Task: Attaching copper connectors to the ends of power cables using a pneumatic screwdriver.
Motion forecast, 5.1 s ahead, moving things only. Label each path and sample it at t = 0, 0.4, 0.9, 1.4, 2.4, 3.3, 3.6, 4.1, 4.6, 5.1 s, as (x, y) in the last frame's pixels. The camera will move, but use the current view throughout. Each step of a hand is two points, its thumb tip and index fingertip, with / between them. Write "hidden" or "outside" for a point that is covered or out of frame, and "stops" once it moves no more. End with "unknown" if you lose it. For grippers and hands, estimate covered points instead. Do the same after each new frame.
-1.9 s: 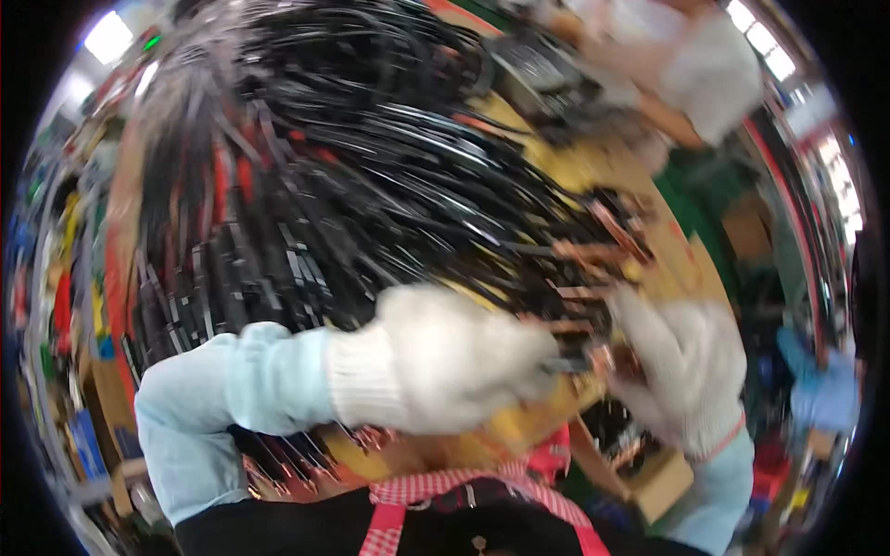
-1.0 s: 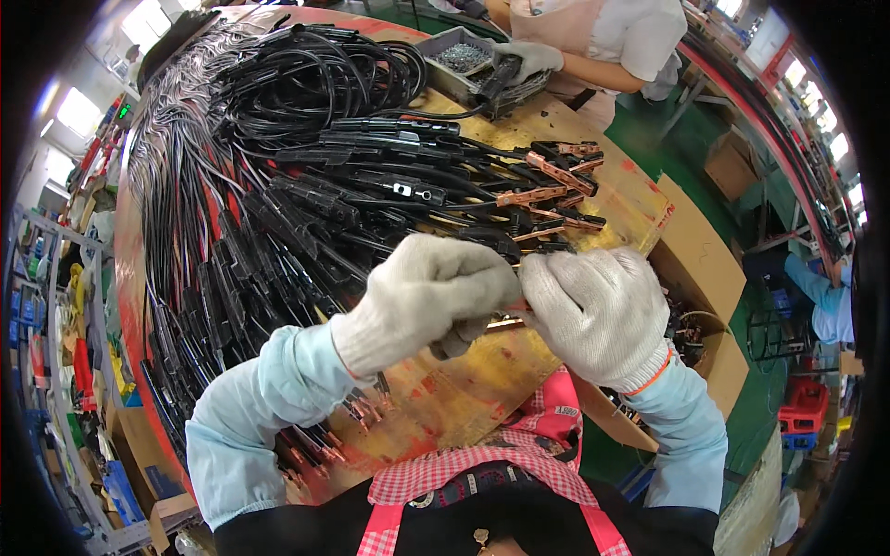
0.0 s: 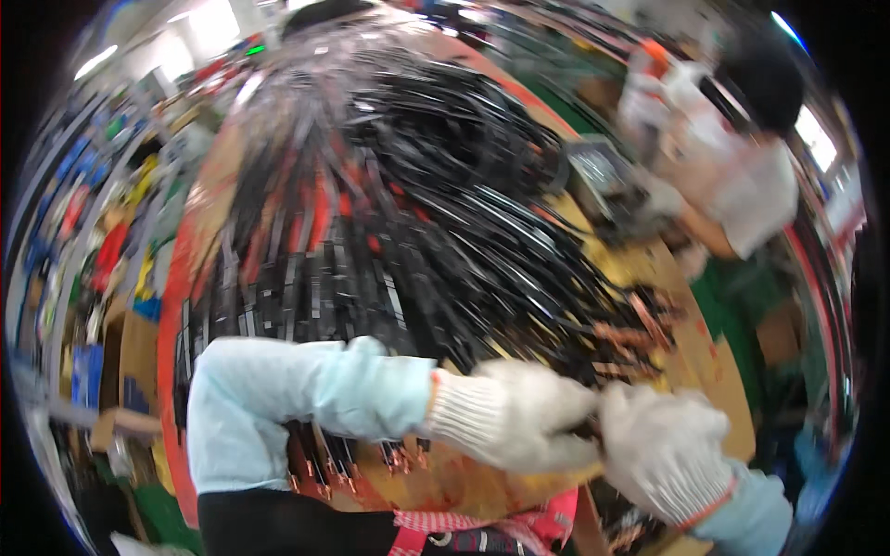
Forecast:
open cardboard box of clamps: (619, 528) (619, 528) (619, 528) (619, 528) (667, 485) (647, 486) (616, 502) (582, 516) (594, 523) (594, 523)
black power cable: hidden hidden hidden hidden (424, 409) (424, 409) (424, 409) (424, 409) (424, 409) (412, 387)
left hand: (582, 458)/(569, 428) (613, 445)/(612, 428) (580, 467)/(568, 436) (552, 413)/(591, 373) (356, 550)/(368, 530) (360, 533)/(369, 522) (358, 534)/(369, 523) (359, 533)/(365, 522) (363, 539)/(366, 525) (325, 545)/(330, 535)
right hand: (626, 432)/(632, 407) (579, 346)/(569, 316) (590, 392)/(578, 357) (618, 412)/(634, 386) (577, 511)/(592, 504) (564, 508)/(570, 506) (514, 509)/(523, 512) (476, 520)/(484, 525) (452, 439)/(482, 420) (409, 403)/(418, 389)

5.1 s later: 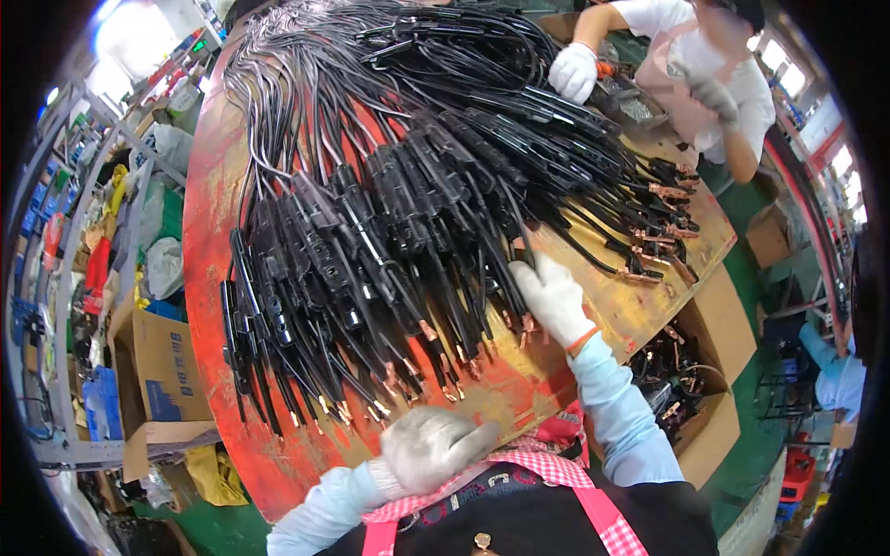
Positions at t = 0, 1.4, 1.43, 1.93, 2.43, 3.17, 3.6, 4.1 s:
copper clamp with black lever: hidden hidden hidden (617, 316) (596, 326) (587, 303) (582, 313) (572, 323)
black power cable: (526, 250) (559, 282) (560, 283) (556, 281) (579, 280) (586, 282) (576, 294) hidden
left hand: (478, 449)/(487, 430) (536, 282)/(539, 271) (536, 282)/(538, 272) (535, 284)/(526, 275) (561, 287)/(575, 280) (575, 288)/(567, 289) (563, 298)/(552, 297) (560, 296)/(552, 307)
right hand: (518, 273)/(522, 261) (667, 344)/(670, 335) (669, 342)/(672, 335) (636, 348)/(637, 327) (589, 329)/(609, 313) (577, 314)/(590, 293) (575, 328)/(587, 304) (573, 320)/(573, 306)

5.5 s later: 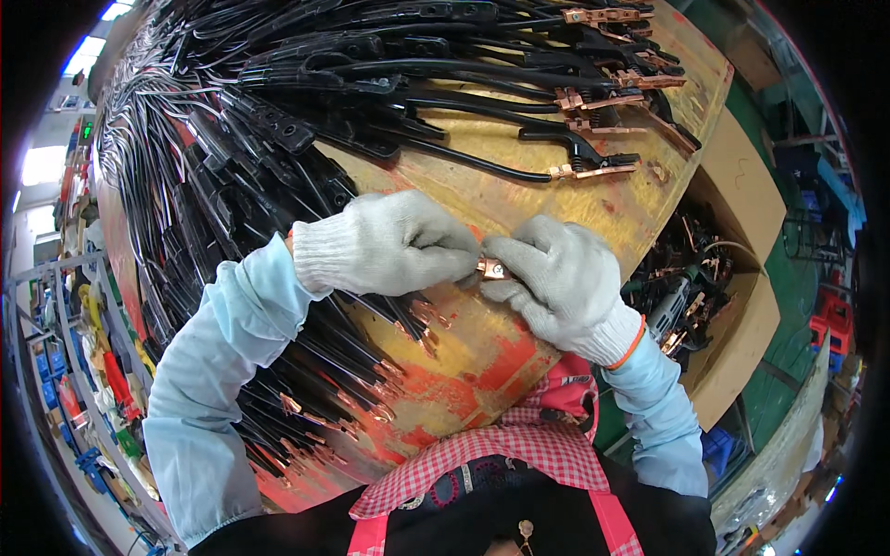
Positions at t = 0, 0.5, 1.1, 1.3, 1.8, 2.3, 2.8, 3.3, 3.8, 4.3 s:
copper clamp with black lever: (496, 270) (486, 271) (477, 265) (478, 256) (458, 281) (511, 269) (512, 256) (503, 248) (498, 247) (507, 248)
silver pneumatic screwdriver: (670, 306) (670, 306) (670, 306) (670, 306) (670, 306) (676, 315) (682, 324) (743, 269) (622, 284) (481, 364)
black power cable: (471, 260) (466, 262) (461, 256) (455, 247) (445, 269) (445, 262) (452, 257) (454, 250) hidden hidden
left hand: (458, 269)/(458, 267) (459, 273)/(450, 272) (453, 265)/(444, 260) (429, 264)/(439, 244) (401, 293)/(417, 277) (448, 305)/(448, 245) (463, 273)/(466, 233) (465, 265)/(458, 239) (453, 270)/(456, 243) (458, 270)/(459, 245)
right hand: (495, 292)/(501, 258) (488, 288)/(490, 251) (473, 280)/(481, 250) (478, 276)/(488, 245) (460, 293)/(461, 266) (668, 253)/(708, 232) (695, 286)/(687, 279) (744, 224)/(683, 160) (636, 234)/(569, 171) (623, 293)/(575, 184)

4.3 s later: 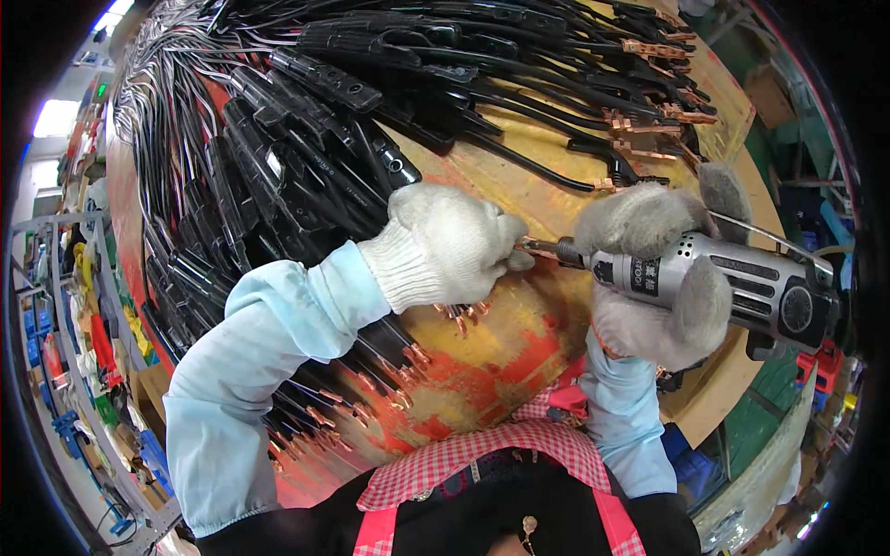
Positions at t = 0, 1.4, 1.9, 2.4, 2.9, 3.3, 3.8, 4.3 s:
copper clamp with black lever: (540, 249) (645, 87) (600, 202) stops
copper clamp with black lever: hidden hidden hidden (709, 328) (570, 284) (557, 286) (529, 291) (522, 284)
silver pneumatic screwdriver: (709, 282) (697, 356) (690, 361) stops
black power cable: hidden (542, 77) (518, 170) stops
black power cable: hidden (497, 260) (497, 260) (466, 270) (528, 266) (533, 271) (513, 282) (501, 276)
left hand: (494, 263)/(496, 239) (605, 94)/(588, 62) (516, 177)/(532, 136) (430, 284)/(443, 253) (511, 267)/(533, 258) (522, 276)/(530, 262) (504, 287)/(494, 292) (493, 283)/(489, 270)
right hand: (691, 283)/(658, 195) (681, 355)/(698, 360) (594, 270)/(603, 275) (740, 307)/(732, 284) (560, 302)/(573, 274) (539, 302)/(558, 271) (526, 305)/(534, 280) (516, 298)/(526, 275)

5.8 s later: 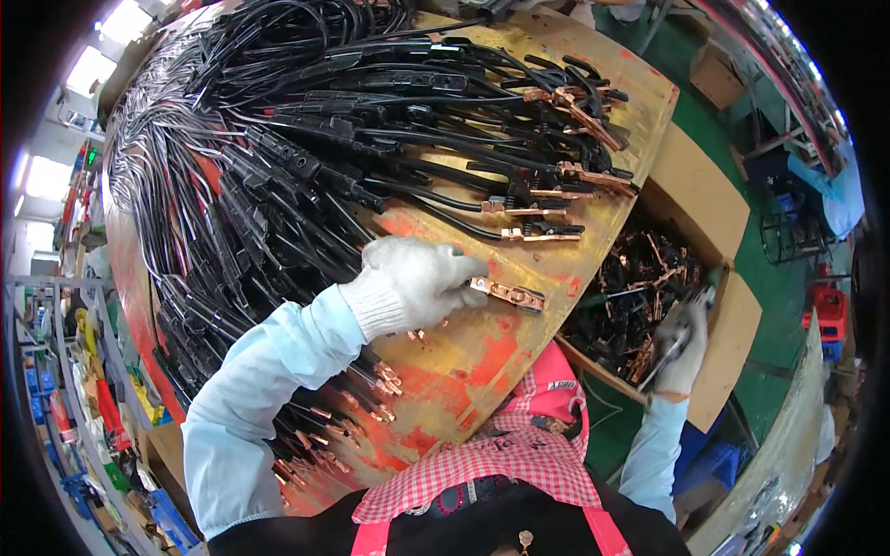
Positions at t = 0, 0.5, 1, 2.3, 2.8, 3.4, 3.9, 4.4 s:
copper clamp with black lever: (508, 293) (504, 281) (499, 277) (553, 198) (540, 229) stops
copper clamp with black lever: hidden hidden hidden hidden hidden (698, 288) (629, 329) (548, 293)
silver pneumatic screwdriver: (681, 334) (664, 238) (600, 242) (699, 343) (677, 354) stops
black power cable: (462, 281) (467, 277) hidden (487, 198) (463, 221) stops
black power cable: hidden hidden hidden hidden hidden hidden (348, 336) (379, 319)
left hand: (472, 302)/(472, 271) (471, 294)/(459, 275) (479, 297)/(458, 283) (509, 200)/(508, 180) (470, 293)/(500, 253) (380, 322)/(363, 312) (336, 312)/(309, 305) (354, 288)/(349, 284)
right hand: (691, 306)/(684, 296) (651, 222)/(636, 190) (568, 249)/(581, 194) (680, 343)/(682, 348) (632, 266)/(639, 264) (711, 292)/(705, 271) (649, 297)/(619, 282) (526, 301)/(542, 260)

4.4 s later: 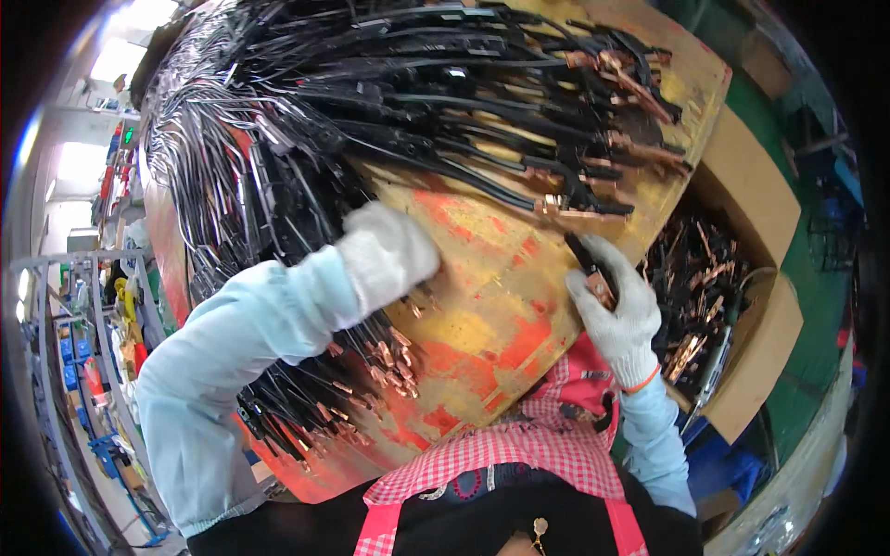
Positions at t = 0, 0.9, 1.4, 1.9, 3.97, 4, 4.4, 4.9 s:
copper clamp with black lever: (595, 278) (544, 267) (518, 263) (516, 267) (524, 270) (523, 269) (527, 264) (523, 272)
black power cable: (420, 285) (493, 247) (490, 250) (494, 255) (497, 248) (497, 249) (505, 247) (503, 278)
left hand: (398, 252)/(393, 247) (489, 257)/(509, 236) (476, 255)/(480, 250) (476, 255)/(476, 261) (484, 254)/(488, 252) (484, 255)/(488, 253) (494, 261)/(499, 248) (497, 282)/(477, 261)
right hand: (571, 283)/(593, 242) (533, 283)/(547, 256) (500, 274)/(511, 249) (507, 280)/(513, 252) (517, 288)/(528, 260) (516, 286)/(526, 257) (515, 280)/(520, 250) (528, 291)/(531, 249)

